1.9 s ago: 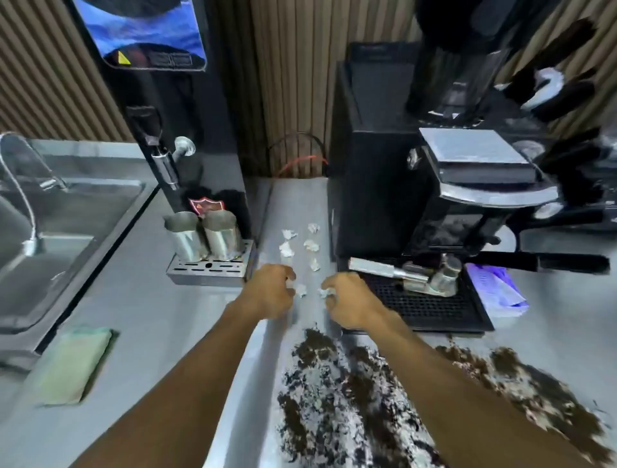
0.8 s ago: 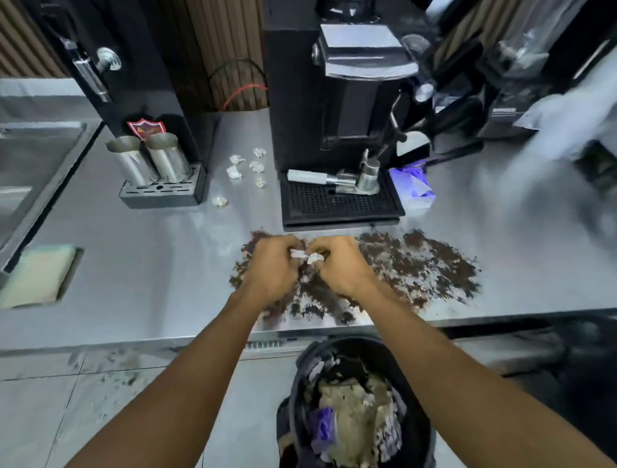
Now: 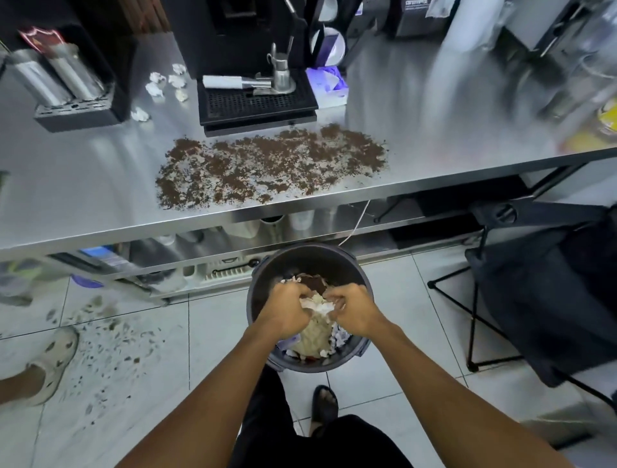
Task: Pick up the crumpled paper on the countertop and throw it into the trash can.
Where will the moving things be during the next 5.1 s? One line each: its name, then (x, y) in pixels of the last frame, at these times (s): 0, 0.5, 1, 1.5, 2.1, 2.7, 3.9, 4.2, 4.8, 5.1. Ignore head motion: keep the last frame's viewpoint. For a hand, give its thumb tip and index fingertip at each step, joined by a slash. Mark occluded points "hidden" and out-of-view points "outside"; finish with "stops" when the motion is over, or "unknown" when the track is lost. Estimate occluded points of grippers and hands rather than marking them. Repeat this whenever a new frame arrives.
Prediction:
crumpled white paper ball: (140, 115) (140, 115) (140, 115) (140, 114) (182, 139) (284, 268) hidden hidden hidden hidden
crumpled white paper ball: (181, 96) (181, 96) (181, 96) (189, 114) (201, 140) (301, 267) hidden hidden hidden hidden
crumpled white paper ball: (153, 90) (153, 90) (153, 90) (153, 90) (153, 90) (153, 90) (153, 90) (153, 90) (161, 107) (192, 141)
crumpled white paper ball: (176, 81) (176, 81) (176, 81) (176, 81) (176, 81) (176, 81) (176, 81) (178, 91) (181, 115) (213, 146)
left hand: (306, 308)/(314, 295) (248, 236)/(256, 228) (148, 119)/(150, 111) (129, 121)/(130, 118) (177, 140)/(183, 129) (281, 274)/(292, 263) (155, 113)/(159, 102) (149, 91)/(152, 81) (162, 110)/(166, 101) (195, 147)/(199, 133)
right hand: (332, 319)/(322, 301) (285, 234)/(275, 230) (170, 115)/(166, 112) (183, 107)/(175, 109) (198, 137)/(187, 132) (310, 271)/(293, 267) (172, 107)/(164, 102) (169, 86)/(164, 69) (179, 117)/(169, 106) (212, 147)/(200, 138)

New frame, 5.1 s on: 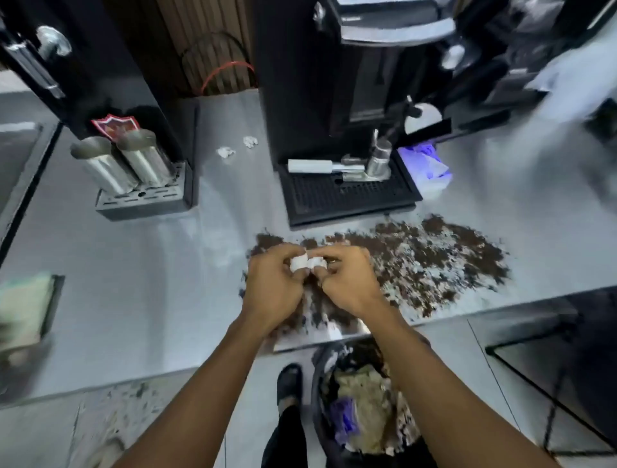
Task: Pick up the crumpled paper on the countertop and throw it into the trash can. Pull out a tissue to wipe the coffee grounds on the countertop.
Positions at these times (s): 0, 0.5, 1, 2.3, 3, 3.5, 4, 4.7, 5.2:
crumpled white paper ball: (299, 262) (423, 445) hidden hidden hidden hidden hidden hidden hidden
crumpled white paper ball: (317, 262) (443, 438) hidden hidden hidden hidden hidden hidden hidden
crumpled white paper ball: (226, 152) (226, 152) (226, 152) (229, 171) (328, 292) (414, 437) hidden hidden hidden
crumpled white paper ball: (251, 142) (251, 142) (251, 142) (245, 170) (342, 289) (438, 435) hidden hidden hidden
white tissue: hidden hidden hidden hidden hidden hidden hidden (467, 160) (469, 147)
left hand: (302, 271)/(309, 254) (428, 457)/(433, 439) (384, 429)/(389, 411) (220, 168)/(229, 171) (319, 303)/(337, 286) (410, 451)/(422, 438) outside/(433, 449) (436, 277)/(446, 264) (440, 166)/(444, 171)
right hand: (320, 269)/(306, 257) (446, 454)/(437, 436) (431, 425)/(422, 402) (252, 172)/(243, 168) (352, 299)/(337, 285) (446, 452)/(437, 436) outside/(458, 455) (467, 285)/(461, 274) (441, 170)/(440, 165)

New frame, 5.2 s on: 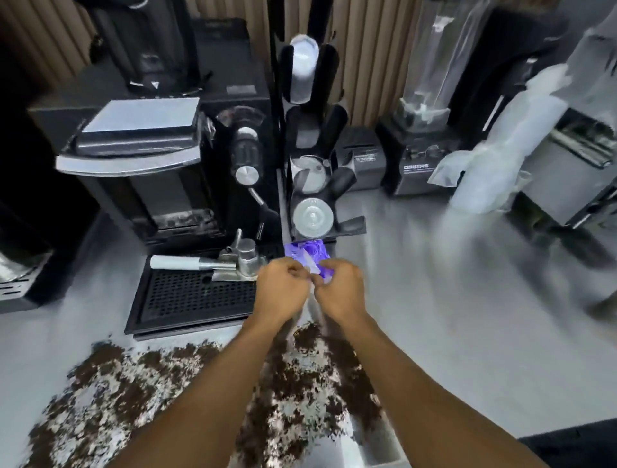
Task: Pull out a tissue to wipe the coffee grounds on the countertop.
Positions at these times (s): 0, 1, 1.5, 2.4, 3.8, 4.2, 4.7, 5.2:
white tissue: (309, 261) (273, 265) (237, 396) (337, 311) (322, 302) (321, 311) (321, 316) (340, 316)
brown coffee grounds: (251, 386) (251, 386) (251, 386) (251, 386) (251, 386) (251, 386) (221, 401) (227, 402)
left hand: (302, 273)/(306, 279) (261, 261)/(270, 268) (210, 359)/(219, 368) (308, 306)/(318, 300) (306, 311)/(299, 304) (306, 330)/(301, 333) (305, 339)/(299, 335) (311, 317)/(318, 310)
right hand: (315, 274)/(317, 267) (318, 292)/(330, 248) (271, 386)/(248, 391) (340, 308)/(333, 305) (337, 315)/(324, 307) (336, 326)/(318, 323) (334, 325)/(322, 321) (352, 313)/(340, 307)

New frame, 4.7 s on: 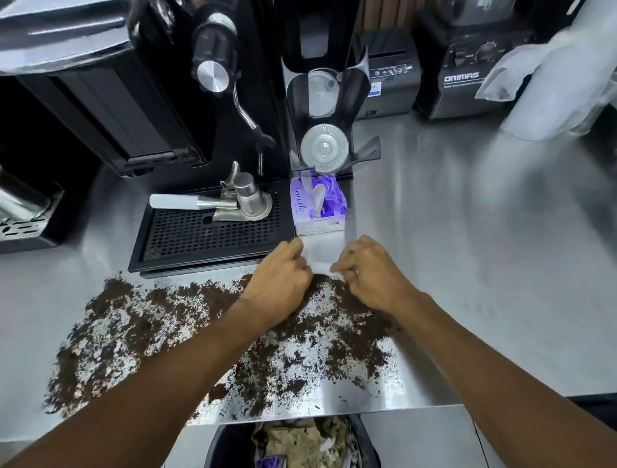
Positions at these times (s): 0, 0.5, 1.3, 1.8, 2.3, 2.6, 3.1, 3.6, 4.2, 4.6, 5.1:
white tissue: (323, 258) (346, 258) (370, 291) (379, 296) (366, 330) (337, 297) (287, 285) (224, 287) (156, 294) (134, 303) (88, 276)
brown coffee grounds: (227, 338) (232, 338) (229, 339) (244, 343) (240, 343) (228, 350) (232, 346) (225, 349) (227, 350) (231, 349) (207, 346)
left hand: (308, 283)/(303, 278) (316, 259)/(325, 252) (342, 282)/(361, 281) (350, 282)/(367, 281) (344, 311)/(360, 310) (310, 282)/(318, 283) (265, 283)/(264, 284) (201, 291)/(209, 287) (126, 299)/(143, 293) (99, 297)/(118, 298) (52, 281)/(79, 272)
right hand: (342, 269)/(330, 264) (363, 257)/(350, 250) (394, 303)/(383, 294) (406, 316)/(391, 299) (392, 357)/(377, 344) (358, 318)/(343, 302) (304, 301)/(293, 295) (246, 303)/(235, 291) (177, 307)/(168, 296) (154, 304)/(143, 295) (113, 270)/(98, 268)

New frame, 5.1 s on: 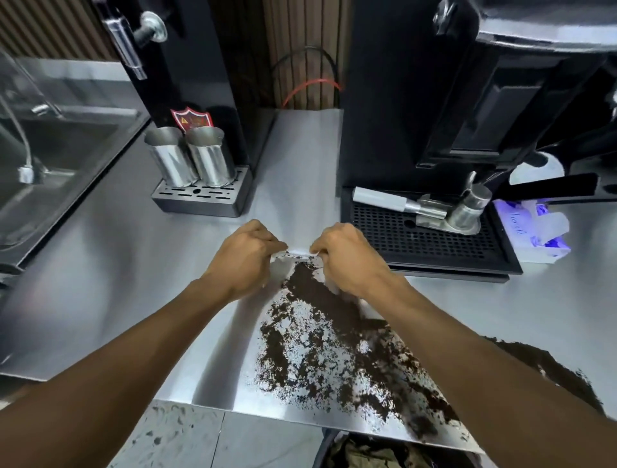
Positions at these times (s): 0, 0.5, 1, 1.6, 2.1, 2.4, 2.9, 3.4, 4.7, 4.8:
white tissue: (299, 255) (302, 271) (288, 298) (316, 344) (323, 335) (353, 337) (405, 335) (453, 340) (472, 388) (473, 392)
brown coffee grounds: (371, 352) (367, 353) (373, 366) (406, 372) (412, 371) (432, 368) (447, 361) (435, 358) (441, 373) (440, 374)
left hand: (264, 252)/(284, 248) (279, 285)/(288, 280) (269, 306)/(280, 292) (311, 394)/(314, 384) (311, 381)/(317, 352) (356, 376)/(354, 368) (394, 364)/(396, 343) (422, 350)/(440, 340) (434, 394)/(457, 387) (437, 400)/(458, 391)
right hand: (331, 254)/(312, 249) (322, 269)/(317, 272) (315, 284)/(302, 291) (335, 316)/(321, 330) (336, 307)/(322, 318) (366, 311)/(361, 323) (427, 313)/(416, 321) (489, 335)/(467, 336) (511, 402)/(489, 390) (513, 405)/(491, 395)

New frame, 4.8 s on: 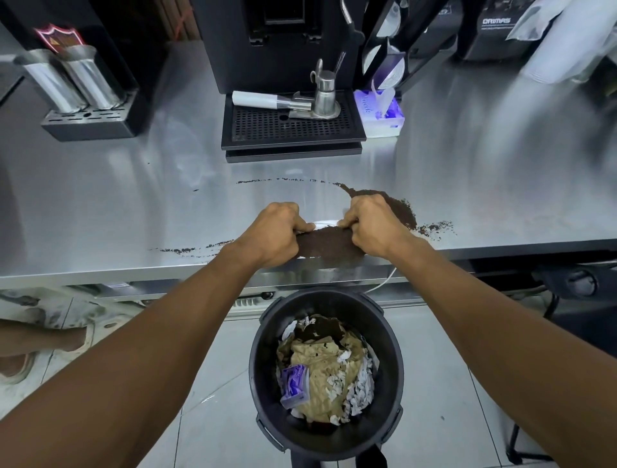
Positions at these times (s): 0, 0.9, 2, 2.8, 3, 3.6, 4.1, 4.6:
white tissue: (326, 224) (329, 243) (328, 259) (314, 248) (282, 240) (134, 238) (199, 238) (291, 233)
brown coffee grounds: (330, 241) (328, 252) (379, 206) (379, 206) (379, 206) (379, 206) (379, 206) (371, 225)
left hand: (297, 231)/(314, 224) (295, 248)/(318, 241) (297, 270)/(301, 272) (300, 251)/(310, 242) (265, 249)/(273, 235) (113, 270)/(129, 252) (192, 266)/(206, 263) (287, 264)/(295, 252)
right hand: (356, 228)/(342, 226) (359, 248)/(346, 241) (357, 264)/(350, 262) (341, 240)/(335, 239) (304, 226)/(295, 227) (154, 219)/(142, 225) (209, 223)/(201, 229) (300, 213)/(292, 224)

